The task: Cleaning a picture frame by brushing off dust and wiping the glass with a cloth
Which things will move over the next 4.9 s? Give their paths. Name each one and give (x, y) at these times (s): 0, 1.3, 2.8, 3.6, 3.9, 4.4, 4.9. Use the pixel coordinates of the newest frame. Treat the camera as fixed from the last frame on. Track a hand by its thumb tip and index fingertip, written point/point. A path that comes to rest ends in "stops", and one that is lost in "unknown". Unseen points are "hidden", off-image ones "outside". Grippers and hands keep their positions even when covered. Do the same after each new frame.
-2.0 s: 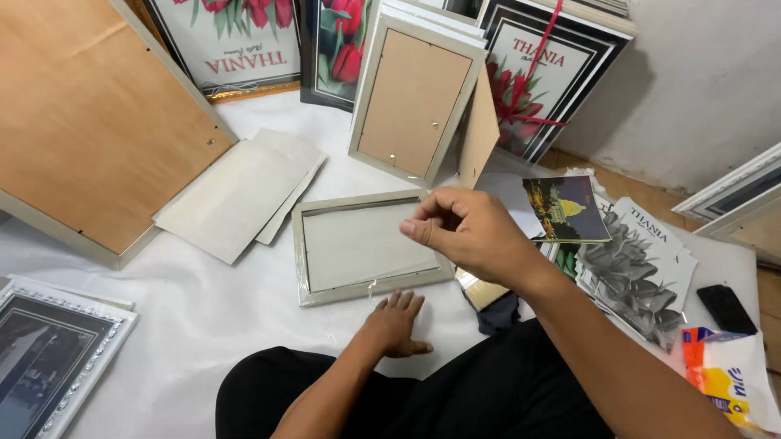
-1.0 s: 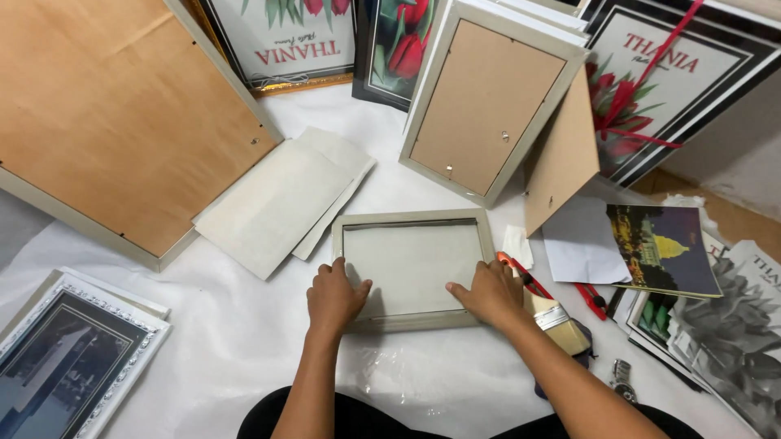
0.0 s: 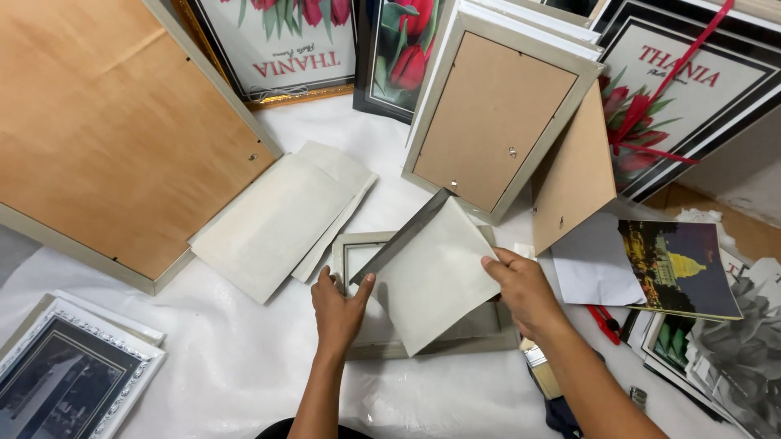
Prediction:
off-white paper insert sheet: (430, 271) (270, 217) stops
paintbrush with orange-tipped handle: (533, 356) (533, 356) (370, 318) (445, 291) (465, 297) (432, 258) (375, 258)
left hand: (375, 277)/(331, 271) (293, 274)/(291, 277) (310, 272)/(288, 278) (312, 271)/(293, 275) stops
right hand: (490, 262)/(483, 248) (494, 242)/(471, 253) (375, 322)/(369, 304) (451, 290)/(450, 280) (458, 291)/(466, 288) (425, 269)/(430, 265) (377, 252)/(380, 255)

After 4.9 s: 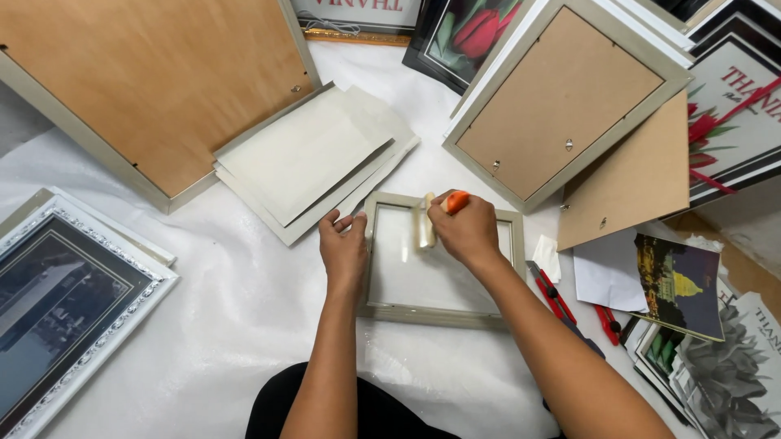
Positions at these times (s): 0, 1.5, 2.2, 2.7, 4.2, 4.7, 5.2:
paintbrush with orange-tipped handle: (431, 217) (516, 264) (537, 267) (551, 269) (496, 228) (546, 226) (518, 272)
left hand: (365, 216)/(337, 215) (369, 217)/(340, 216) (369, 219)/(340, 218) (388, 226)/(359, 218) (371, 217)/(341, 217) stops
right hand: (436, 212)/(435, 215) (522, 257)/(522, 258) (543, 264)/(540, 258) (556, 265)/(551, 258) (510, 224)/(506, 218) (545, 223)/(545, 219) (510, 278)/(512, 279)

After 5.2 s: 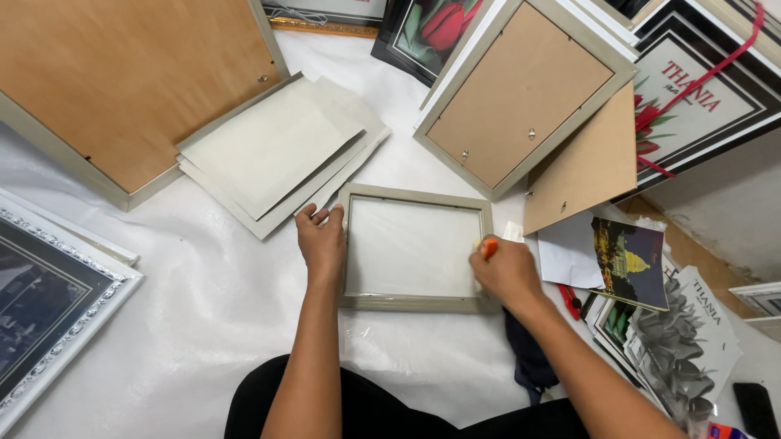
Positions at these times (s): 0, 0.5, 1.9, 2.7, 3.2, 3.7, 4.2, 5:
paintbrush with orange-tipped handle: (486, 254) (396, 246) (564, 273) (562, 302) (595, 308) stops
small white wiping cloth: (514, 232) (514, 232) (514, 232) (514, 232) (514, 232) (521, 236) (536, 238) (477, 245)
left hand: (341, 210)/(313, 211) (337, 209)/(309, 210) (341, 213)/(313, 214) (342, 219)/(314, 219) (347, 220)/(318, 220) (354, 221)/(322, 221) (353, 219)/(322, 218) (463, 253)/(458, 249)
right hand: (479, 261)/(481, 262) (407, 239)/(405, 236) (535, 250)/(542, 263) (534, 292)/(543, 275) (510, 266)/(511, 249) (525, 254)/(522, 243) (541, 237)/(541, 243) (495, 261)/(486, 240)

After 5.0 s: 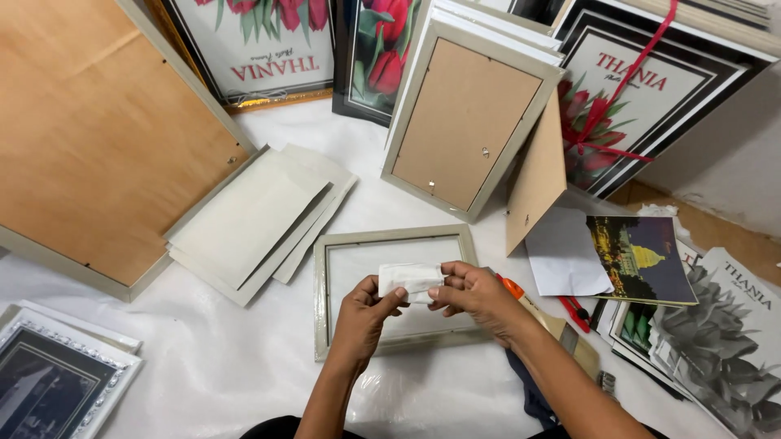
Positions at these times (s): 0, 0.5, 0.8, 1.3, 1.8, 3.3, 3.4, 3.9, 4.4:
left hand: (403, 292)/(403, 287) (403, 292)/(399, 277) (403, 296)/(398, 275) (405, 292)/(398, 277) (403, 298)/(401, 289) (412, 293)/(414, 286) (413, 296)/(412, 282) (401, 304)/(415, 299) (413, 293)/(416, 297)
right hand: (433, 294)/(436, 272) (423, 278)/(429, 256) (426, 286)/(420, 280) (409, 308)/(416, 284) (429, 284)/(424, 286) (423, 290)/(423, 294) (426, 293)/(424, 294) (424, 291)/(422, 290) (423, 290)/(419, 274)

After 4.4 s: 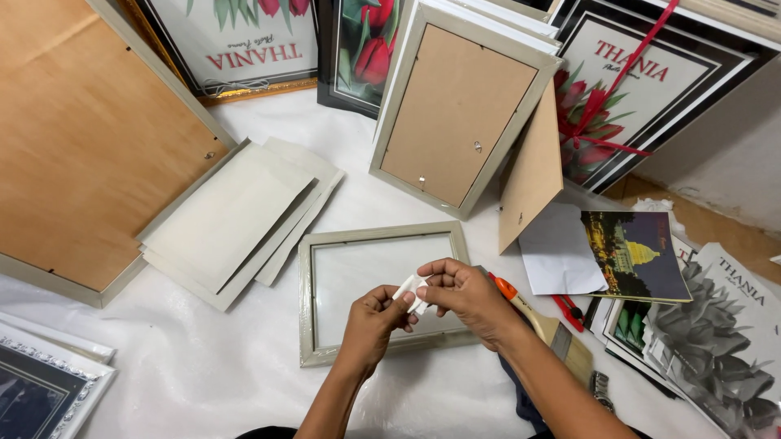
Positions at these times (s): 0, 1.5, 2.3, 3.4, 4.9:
small white wiping cloth: (411, 295) (314, 255) (315, 256) (333, 245) (365, 329)
left hand: (410, 296)/(414, 300) (254, 263)/(248, 263) (303, 316)/(307, 301) (311, 322)/(310, 313) (313, 315)/(309, 309)
right hand: (421, 294)/(417, 277) (317, 258)/(319, 257) (320, 258)/(322, 256) (342, 247)/(340, 248) (372, 332)/(372, 336)

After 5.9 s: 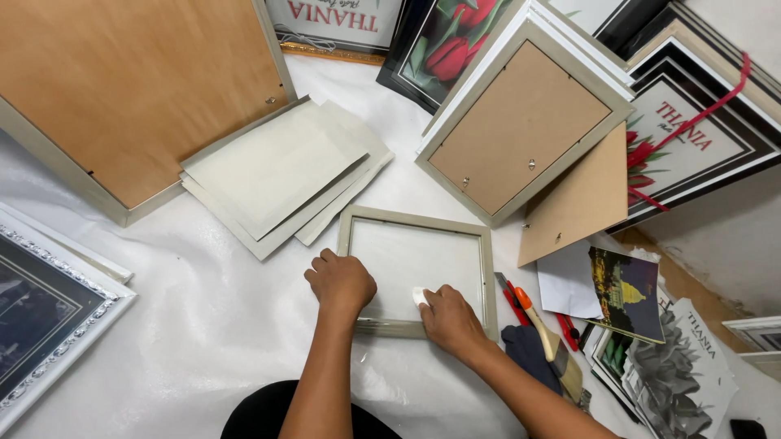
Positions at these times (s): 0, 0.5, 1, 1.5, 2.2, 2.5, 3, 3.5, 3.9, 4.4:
small white wiping cloth: (420, 296) (423, 298) (428, 242) (435, 293) (446, 233) (448, 300) (460, 232) (460, 303) (472, 236) (469, 306)
left hand: (357, 278)/(346, 275) (397, 278)/(394, 262) (387, 292)/(383, 270) (391, 301)/(386, 271) (395, 297)/(386, 269) (397, 297)/(384, 268) stops
right hand: (423, 306)/(425, 298) (419, 329)/(423, 294) (412, 275)/(425, 244) (415, 328)/(430, 300) (426, 259)/(441, 240) (428, 332)/(445, 303) (436, 255)/(454, 238) (443, 335)/(457, 309) (451, 252)/(468, 239) (457, 334)/(465, 310)

